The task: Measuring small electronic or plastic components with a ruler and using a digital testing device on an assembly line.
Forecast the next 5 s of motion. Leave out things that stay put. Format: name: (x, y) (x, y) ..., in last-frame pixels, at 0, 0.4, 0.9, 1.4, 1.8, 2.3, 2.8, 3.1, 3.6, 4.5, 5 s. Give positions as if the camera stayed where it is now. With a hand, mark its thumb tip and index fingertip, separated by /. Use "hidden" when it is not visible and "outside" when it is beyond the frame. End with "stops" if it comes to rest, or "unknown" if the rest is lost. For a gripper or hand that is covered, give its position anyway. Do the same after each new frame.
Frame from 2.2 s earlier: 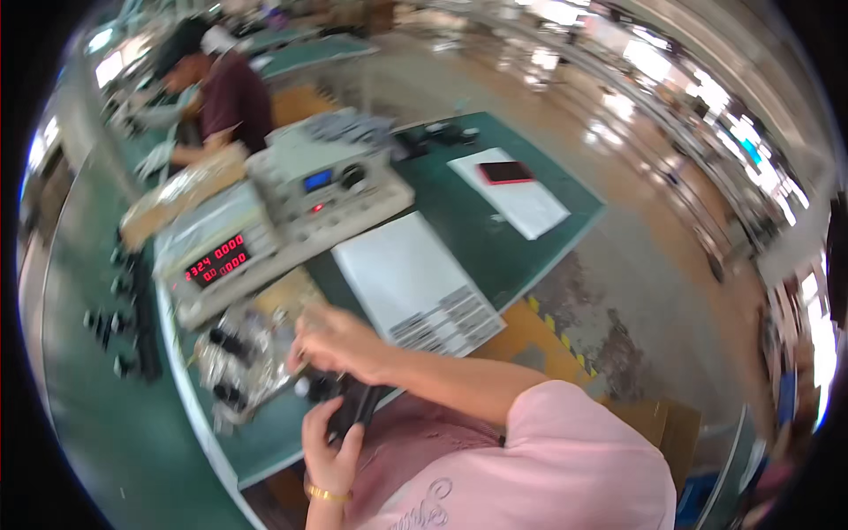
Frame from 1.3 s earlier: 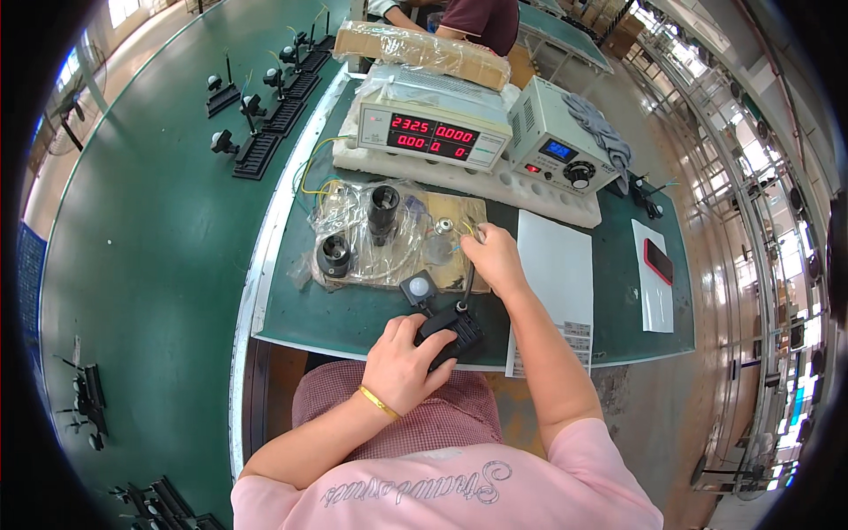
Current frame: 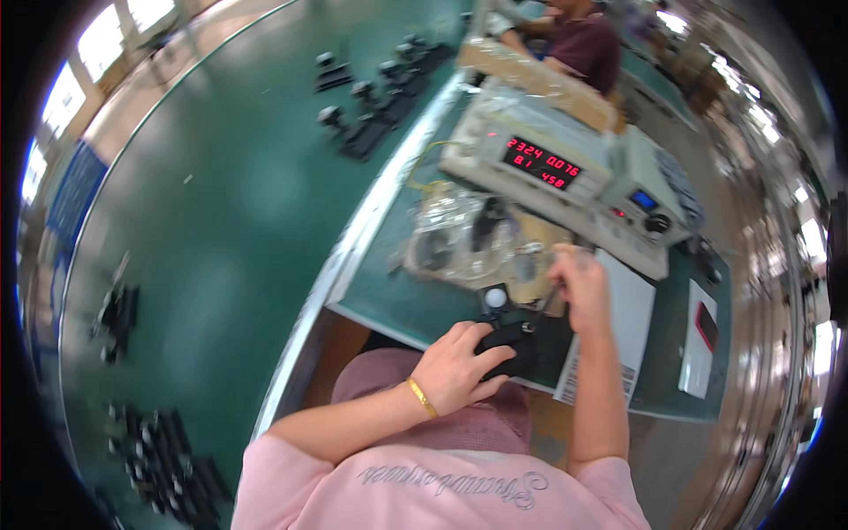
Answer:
black sensor floodlight: (505, 348) (252, 364) (197, 436) stops
black sensor floodlight: (362, 136) (362, 136) (362, 136) (362, 149) (401, 301) (509, 377) (531, 376) (534, 362) (532, 349) (536, 352) (479, 440)
thin metal hand tool: (579, 261) (548, 289) (508, 349) (500, 358) (530, 310) (549, 301) (561, 301) (563, 286) (549, 271) (555, 272) (531, 349)
left hand: (501, 380)/(512, 352) (264, 383)/(246, 368) (297, 269)/(288, 254) (369, 165)/(354, 141) (388, 335)/(385, 288) (478, 402)/(491, 360) (503, 400)/(517, 362) (517, 386)/(528, 350) (516, 377)/(526, 342) (516, 379)/(527, 342) (467, 452)/(494, 421)
right hand: (562, 255)/(556, 252) (538, 277)/(527, 266) (492, 346)/(489, 334) (486, 352)/(483, 343) (506, 301)/(495, 293) (525, 297)/(510, 299) (545, 296)/(539, 304) (549, 283)/(556, 293) (541, 274)/(547, 270) (546, 273)/(549, 273) (505, 363)/(490, 346)

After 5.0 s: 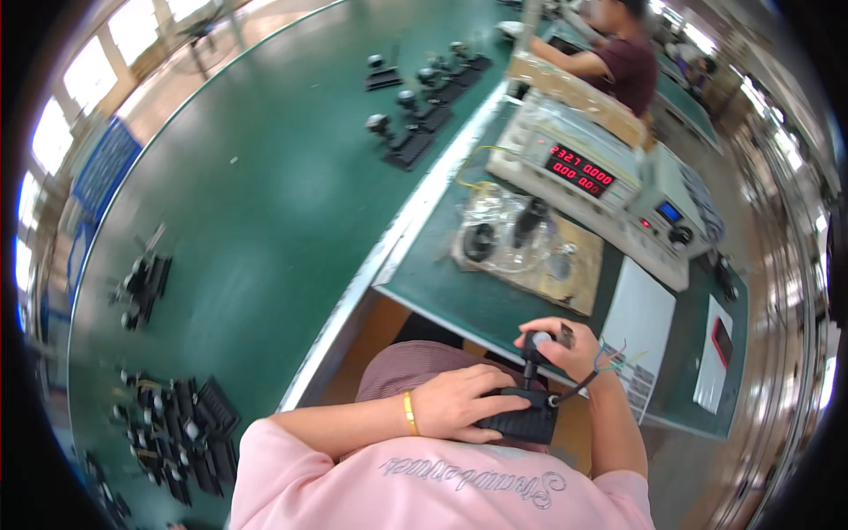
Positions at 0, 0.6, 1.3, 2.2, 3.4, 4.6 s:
black sensor floodlight: (517, 413) (223, 305) (184, 346) stops
black sensor floodlight: (407, 147) (407, 147) (400, 150) (536, 362) (543, 347) (545, 338)
thin metal hand tool: (564, 335) (548, 336) (522, 356) (556, 306) (596, 274) (579, 263)
left hand: (496, 434)/(526, 402) (237, 322)/(220, 309) (409, 170)/(397, 144) (506, 386)/(520, 344) (525, 377)/(540, 341) (532, 370)/(545, 336)
right hand: (540, 347)/(526, 331) (528, 337)/(521, 320) (513, 350)/(507, 341) (539, 304)/(555, 286) (585, 271)/(590, 276) (574, 268)/(582, 272)

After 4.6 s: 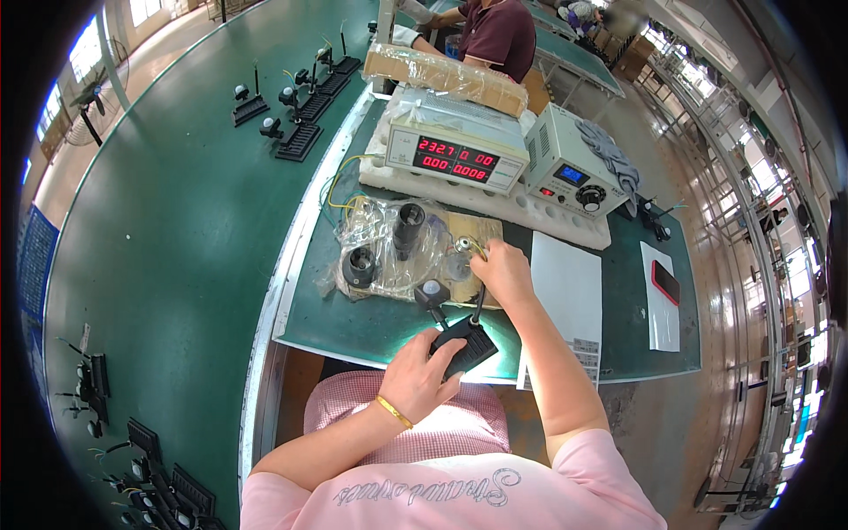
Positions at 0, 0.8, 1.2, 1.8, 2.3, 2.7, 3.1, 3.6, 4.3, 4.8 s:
black sensor floodlight: (462, 344) (331, 380) (189, 449) stops
black sensor floodlight: (297, 140) (297, 140) (297, 140) (284, 160) (268, 207) (312, 346) (443, 393) (461, 381) (466, 348) (466, 347)
thin metal hand tool: (482, 252) (568, 254) (474, 305) (454, 366) (446, 361) (457, 312) (480, 308) (498, 306) (487, 255) (483, 255)
left hand: (458, 379)/(461, 343) (338, 411)/(324, 380) (212, 439)/(203, 432) (286, 184)/(267, 157) (279, 225)/(267, 199) (318, 375)/(307, 338) (431, 419)/(438, 384) (445, 409)/(453, 377) (466, 378)/(470, 353) (463, 377)/(469, 353)
right hand: (478, 259)/(488, 260) (542, 241)/(529, 243) (452, 306)/(448, 307) (438, 361)/(438, 355) (430, 360)/(429, 349) (433, 314)/(421, 309) (442, 315)/(447, 310) (475, 305)/(467, 310) (479, 259)/(484, 257) (478, 262)/(485, 258)

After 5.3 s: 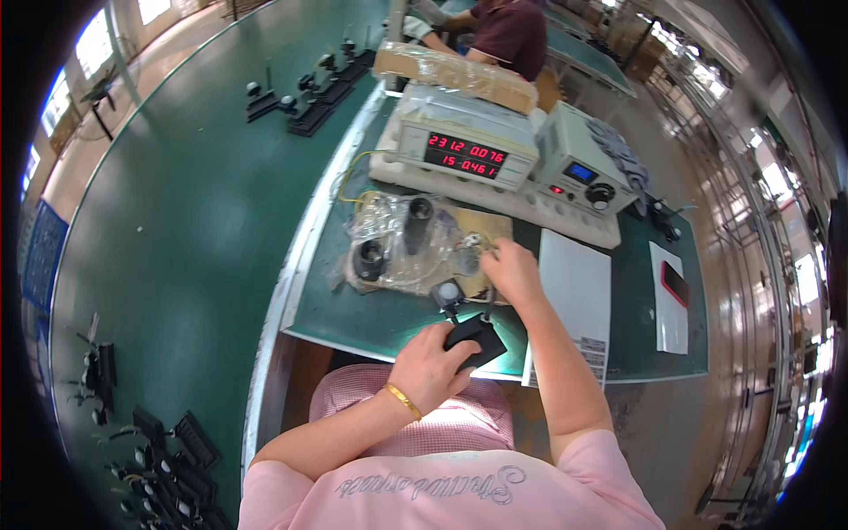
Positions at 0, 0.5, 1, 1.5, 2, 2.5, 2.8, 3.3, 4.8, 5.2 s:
black sensor floodlight: (473, 343) (288, 367) (163, 398) stops
black sensor floodlight: (309, 118) (309, 118) (309, 118) (309, 118) (298, 179) (392, 373) (486, 413) (493, 389) (474, 342) (474, 343)
thin metal hand tool: (492, 249) (543, 278) (483, 330) (476, 375) (467, 365) (465, 298) (506, 309) (517, 289) (493, 247) (491, 249)
left hand: (471, 372)/(477, 349) (306, 382)/(296, 360) (186, 366)/(174, 357) (321, 149)/(307, 126) (297, 201)/(286, 175) (367, 409)/(364, 361) (432, 430)/(448, 387) (449, 409)/(462, 371) (469, 370)/(471, 343) (470, 373)/(472, 345)
right hand: (490, 254)/(498, 253) (535, 258)/(527, 272) (466, 326)/(467, 332) (457, 368)/(459, 367) (450, 359)/(452, 351) (445, 298)/(428, 288) (477, 316)/(458, 308) (502, 281)/(515, 279) (490, 257)/(494, 255) (490, 259)/(493, 256)

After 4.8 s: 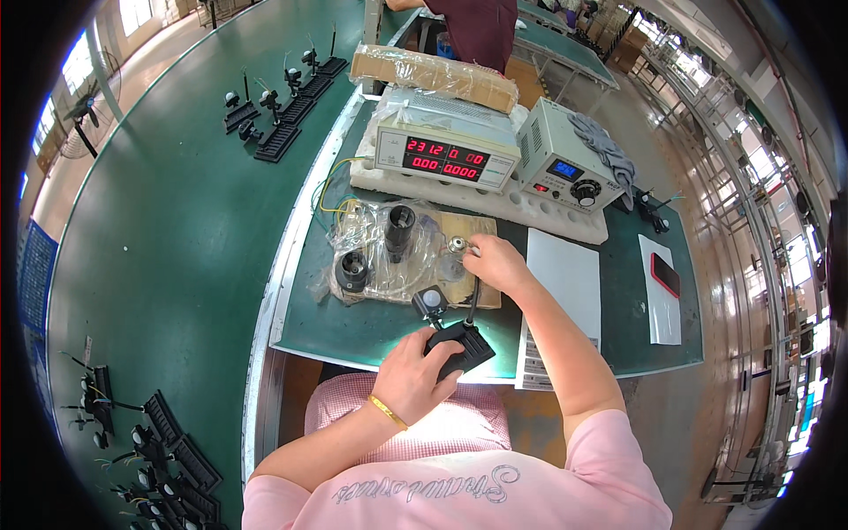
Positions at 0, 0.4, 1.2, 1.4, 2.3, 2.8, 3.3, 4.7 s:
black sensor floodlight: (460, 348) (459, 350) (293, 392) (220, 404) hidden hidden hidden hidden
black sensor floodlight: (276, 143) (276, 143) (276, 143) (276, 143) (276, 143) (275, 148) (241, 308) (487, 374)
thin metal hand tool: (474, 249) (473, 251) (537, 256) (526, 278) (460, 362) (463, 377) (449, 340) (503, 268)
left hand: (456, 376)/(457, 349) (458, 379)/(458, 352) (307, 415)/(293, 397) (235, 421)/(220, 407) (262, 233)/(253, 218) (283, 167)/(267, 148) (243, 335)/(230, 303) (463, 401)/(470, 370)
right hand: (471, 259)/(475, 257) (472, 261)/(474, 257) (534, 232)/(523, 211) (526, 258)/(520, 251) (446, 363)/(445, 349) (445, 375)/(444, 365) (435, 344)/(427, 337) (490, 267)/(492, 272)

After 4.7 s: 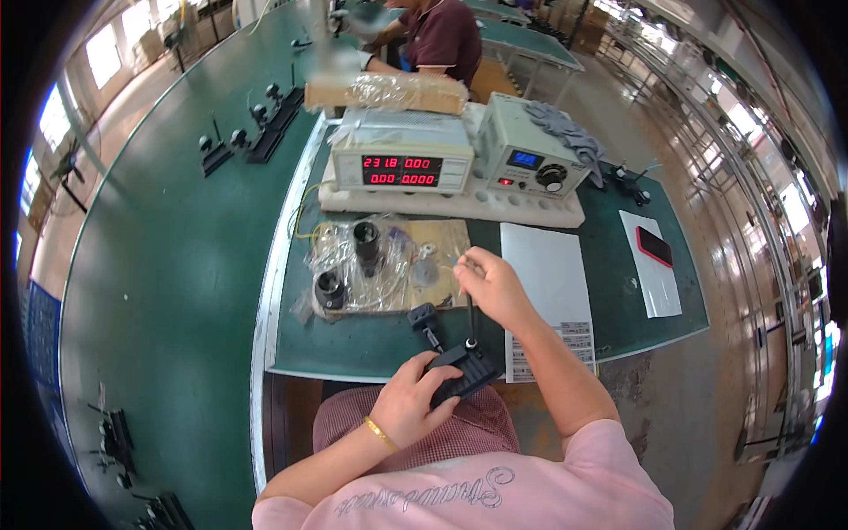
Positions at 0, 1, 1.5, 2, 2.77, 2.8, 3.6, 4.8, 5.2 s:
black sensor floodlight: (461, 372) (443, 351) (444, 352) (428, 369) (428, 460) (427, 460) (236, 391) stops
thin metal hand tool: (474, 268) (450, 257) (449, 257) (465, 257) hidden hidden (599, 329) (594, 323) (590, 324)
left hand: (454, 403)/(456, 371) (450, 383)/(450, 358) (450, 384)/(450, 359) (435, 399)/(436, 373) (422, 480)/(434, 459) (417, 479)/(428, 457) (466, 384)/(476, 368) (565, 375)/(582, 358) (565, 379)/(583, 362)
right hand: (460, 269)/(465, 273) (447, 264)/(453, 262) (448, 266)/(452, 263) (459, 257)/(455, 264) (436, 415)/(425, 388) (433, 406)/(423, 377) (596, 328)/(603, 332) (590, 325)/(598, 325) (583, 330)/(596, 327)

